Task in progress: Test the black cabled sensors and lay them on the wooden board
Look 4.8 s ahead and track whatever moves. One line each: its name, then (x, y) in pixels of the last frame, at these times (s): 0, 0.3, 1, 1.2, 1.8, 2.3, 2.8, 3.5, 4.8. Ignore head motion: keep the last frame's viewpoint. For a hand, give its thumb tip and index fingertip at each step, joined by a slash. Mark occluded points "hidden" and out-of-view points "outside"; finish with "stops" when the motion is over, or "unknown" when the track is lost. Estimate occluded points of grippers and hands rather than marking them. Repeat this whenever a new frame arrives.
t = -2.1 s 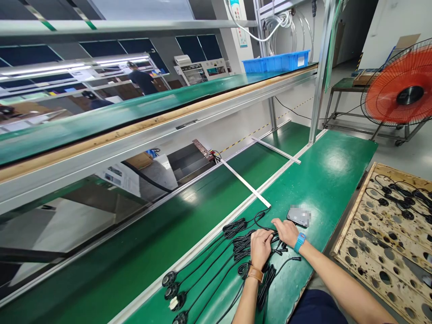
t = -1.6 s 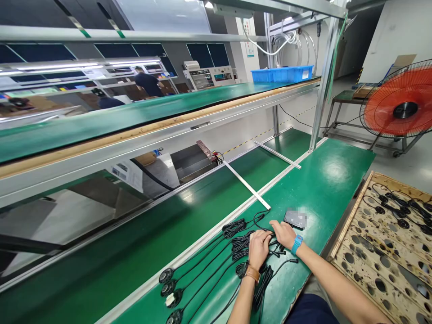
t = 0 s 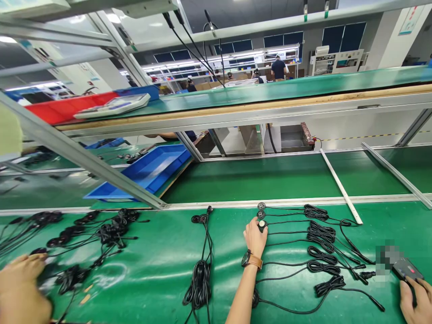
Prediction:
left hand: (263, 228)/(258, 218) (263, 228)/(258, 218) (260, 226)/(258, 219) (261, 228)/(257, 219) (261, 229)/(257, 219) (262, 226)/(257, 218) (262, 227)/(258, 218) (263, 225)/(258, 219) (346, 233)/(349, 240)

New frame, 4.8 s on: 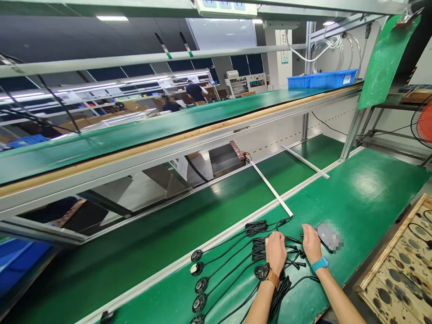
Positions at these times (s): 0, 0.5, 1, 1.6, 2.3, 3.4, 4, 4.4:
left hand: (280, 236)/(285, 240) (281, 230)/(280, 225) (283, 234)/(281, 232) (289, 241)/(291, 239) (288, 241)/(292, 244) (202, 274)/(192, 272) (203, 268)/(193, 264) (203, 269)/(193, 264)
right hand: (304, 229)/(301, 226) (287, 232)/(287, 225) (306, 230)/(301, 227) (296, 241)/(292, 242) (296, 244)/(290, 245) (320, 257)/(324, 251) (321, 260)/(321, 253) unknown

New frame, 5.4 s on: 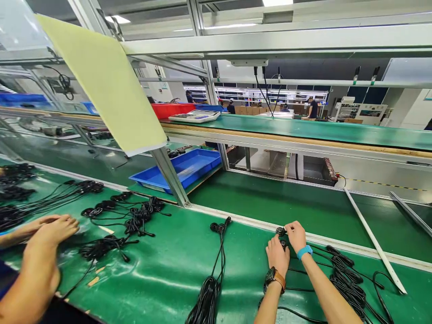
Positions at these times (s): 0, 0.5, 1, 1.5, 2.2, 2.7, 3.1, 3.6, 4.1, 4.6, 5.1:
black test lead with plug: (388, 311) (388, 311) (388, 311) (388, 311) (388, 311) (388, 311) (389, 309) (392, 314) (396, 315) stops
left hand: (284, 247)/(280, 237) (283, 249)/(280, 237) (282, 249)/(281, 244) (284, 251)/(282, 244) (283, 249)/(282, 243) (286, 244)/(283, 241) (366, 289)/(366, 289) (379, 297)/(378, 305) (371, 273)/(376, 274) (373, 278)/(376, 277) (378, 274)/(377, 272)
right hand: (287, 226)/(285, 231) (284, 224)/(282, 229) (278, 231)/(277, 235) (282, 231)/(281, 235) (279, 231)/(279, 237) (362, 266)/(366, 266) (405, 313)/(396, 317) (415, 317)/(404, 312) (428, 323)/(416, 313) (427, 322)/(413, 312) (426, 321)/(411, 314)

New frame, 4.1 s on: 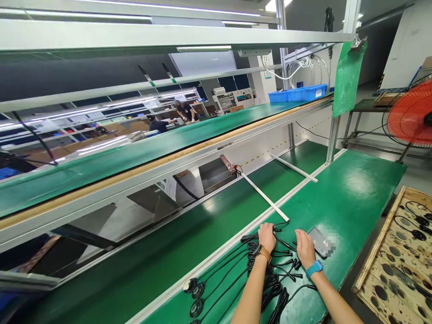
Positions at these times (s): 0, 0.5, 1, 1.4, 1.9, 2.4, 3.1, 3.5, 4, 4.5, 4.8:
left hand: (271, 232)/(275, 228) (274, 234)/(275, 231) (269, 233)/(271, 230) (285, 248)/(288, 250) (287, 249)/(290, 250) (288, 250)/(291, 251) (288, 251)/(290, 254) (287, 251)/(289, 253) (287, 249)/(288, 260) (287, 248)/(289, 254) (239, 261)/(239, 257)
right hand: (297, 235)/(295, 232) (296, 235)/(294, 234) (296, 235)/(293, 236) (294, 237)/(290, 237) (292, 239)/(288, 240) (291, 240)/(287, 242) (290, 242)/(286, 241) (290, 242)/(286, 240) (289, 244)/(285, 242) (290, 244)/(285, 240) (320, 256)/(318, 246)

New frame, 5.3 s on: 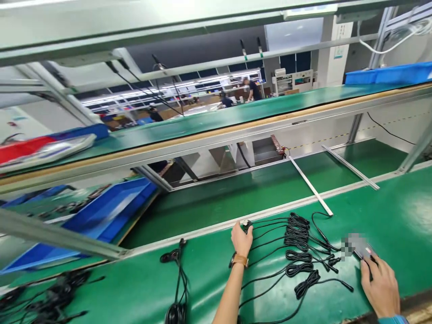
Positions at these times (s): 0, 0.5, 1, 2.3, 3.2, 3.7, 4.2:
small white test block: (244, 222) (244, 222) (244, 222) (244, 222) (280, 201) (300, 207) (300, 207)
left hand: (250, 226)/(241, 220) (249, 226)/(242, 218) (257, 221)/(250, 214) (263, 220)/(259, 213) (248, 226)/(244, 218) (261, 229)/(258, 218) (264, 251)/(260, 225)
right hand: (362, 265)/(364, 258) (362, 267)/(364, 260) (354, 251)/(355, 246) (308, 226)/(309, 222) (281, 200)/(280, 203) (287, 231)/(290, 209) (292, 249)/(285, 213)

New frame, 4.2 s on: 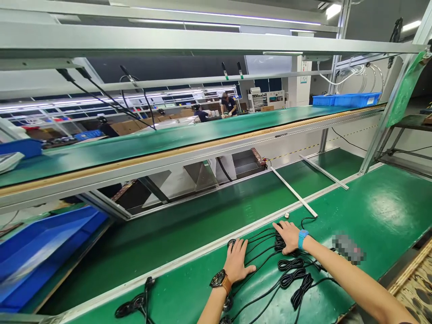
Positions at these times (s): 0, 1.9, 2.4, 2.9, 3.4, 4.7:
bunch of black cabled sensors: (281, 247) outside hidden outside hidden outside
right hand: (284, 258)/(273, 223) outside unknown

